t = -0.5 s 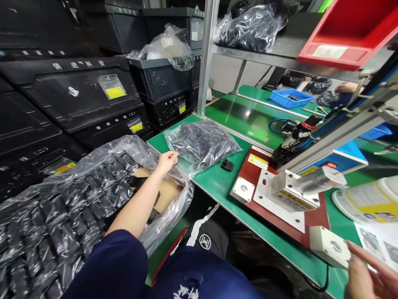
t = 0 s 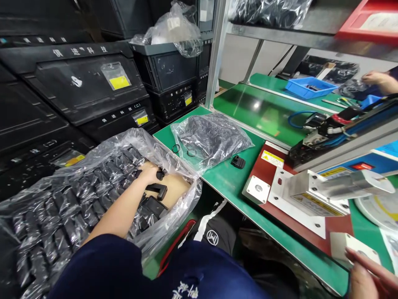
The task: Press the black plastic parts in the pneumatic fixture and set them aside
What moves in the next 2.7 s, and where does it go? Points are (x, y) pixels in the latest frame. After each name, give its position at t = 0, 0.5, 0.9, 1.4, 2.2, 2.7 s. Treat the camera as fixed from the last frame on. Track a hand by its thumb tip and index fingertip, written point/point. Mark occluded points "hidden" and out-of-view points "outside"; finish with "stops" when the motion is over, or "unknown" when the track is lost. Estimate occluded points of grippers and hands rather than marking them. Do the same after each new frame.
ribbed black plastic part: (158, 174) (173, 168) (343, 241) outside (396, 190) (389, 193)
left hand: (161, 182)/(159, 175) (165, 176)/(163, 156) (319, 235)/(311, 196) outside/(373, 161) (363, 172)/(342, 157) outside

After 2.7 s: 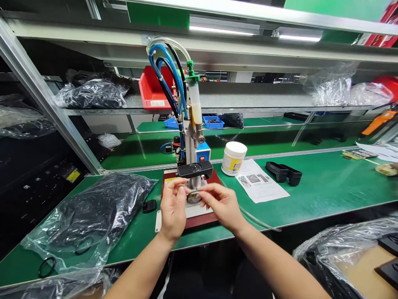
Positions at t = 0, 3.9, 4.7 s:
smooth black plastic cover: hidden (225, 245) (227, 263)
left hand: (181, 188)/(183, 182) (227, 237)/(222, 232) unknown
right hand: (199, 192)/(197, 191) (241, 277)/(245, 248) (242, 289)/(235, 245)

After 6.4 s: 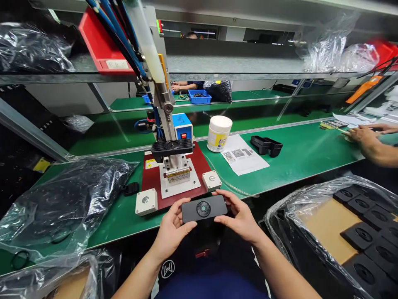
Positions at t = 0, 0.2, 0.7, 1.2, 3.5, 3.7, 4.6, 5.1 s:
ribbed black plastic part: (172, 148) (172, 148) (172, 148) (172, 148) hidden hidden (183, 183) hidden
smooth black plastic cover: (204, 208) (200, 207) (176, 163) (168, 158) (170, 145) (169, 146) (183, 183) (239, 228)
left hand: (196, 220)/(189, 199) (193, 220)/(186, 199) (158, 164)/(164, 157) (152, 162)/(149, 143) unknown
right hand: (214, 219)/(216, 192) (213, 217)/(212, 192) (192, 176)/(189, 153) (179, 167)/(181, 141) (189, 134)/(179, 135) (189, 133)/(180, 134) (216, 165)/(198, 163) (247, 205)/(233, 213)

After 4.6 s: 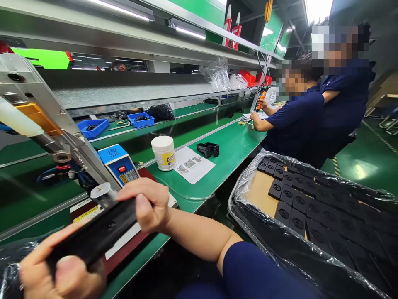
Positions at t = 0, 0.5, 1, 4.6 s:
smooth black plastic cover: (96, 235) (186, 241) (180, 208) hidden
right hand: (138, 196)/(119, 201) (182, 217)/(175, 230) (192, 227)/(193, 198) (170, 216)/(166, 192)

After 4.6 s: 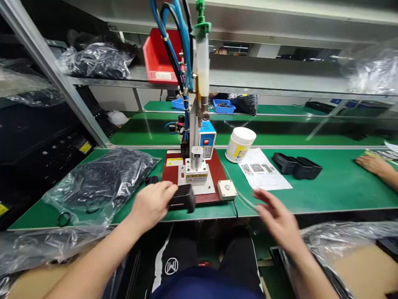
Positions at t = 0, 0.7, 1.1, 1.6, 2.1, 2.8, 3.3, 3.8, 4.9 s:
ribbed black plastic part: (180, 198) (199, 148) (198, 152) stops
left hand: (160, 202)/(172, 191) (192, 147)/(194, 141) (190, 150)/(195, 148) (152, 154)/(155, 153) (96, 193)/(95, 196) (66, 212)/(69, 214) (188, 153)/(189, 154) (204, 158)/(207, 146) (165, 207)/(169, 197)
right hand: (242, 209)/(244, 185) (209, 153)/(206, 144) (209, 155)/(204, 149) (230, 169)/(232, 156) (258, 204)/(258, 198) (240, 215)/(240, 208) (239, 222)/(236, 215) (244, 224)/(239, 219) (230, 199)/(226, 188)

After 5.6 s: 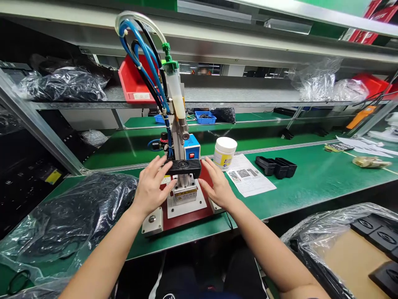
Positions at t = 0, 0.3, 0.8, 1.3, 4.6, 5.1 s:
left hand: (173, 181)/(172, 165) (176, 179)/(175, 168) (160, 201)/(154, 186) (153, 230)/(154, 220) (197, 250)/(186, 225) (197, 249)/(188, 223)
right hand: (201, 181)/(201, 163) (196, 176)/(197, 162) (215, 190)/(220, 172) (218, 208)/(217, 197) (228, 272)/(228, 225) (225, 253)/(226, 216)

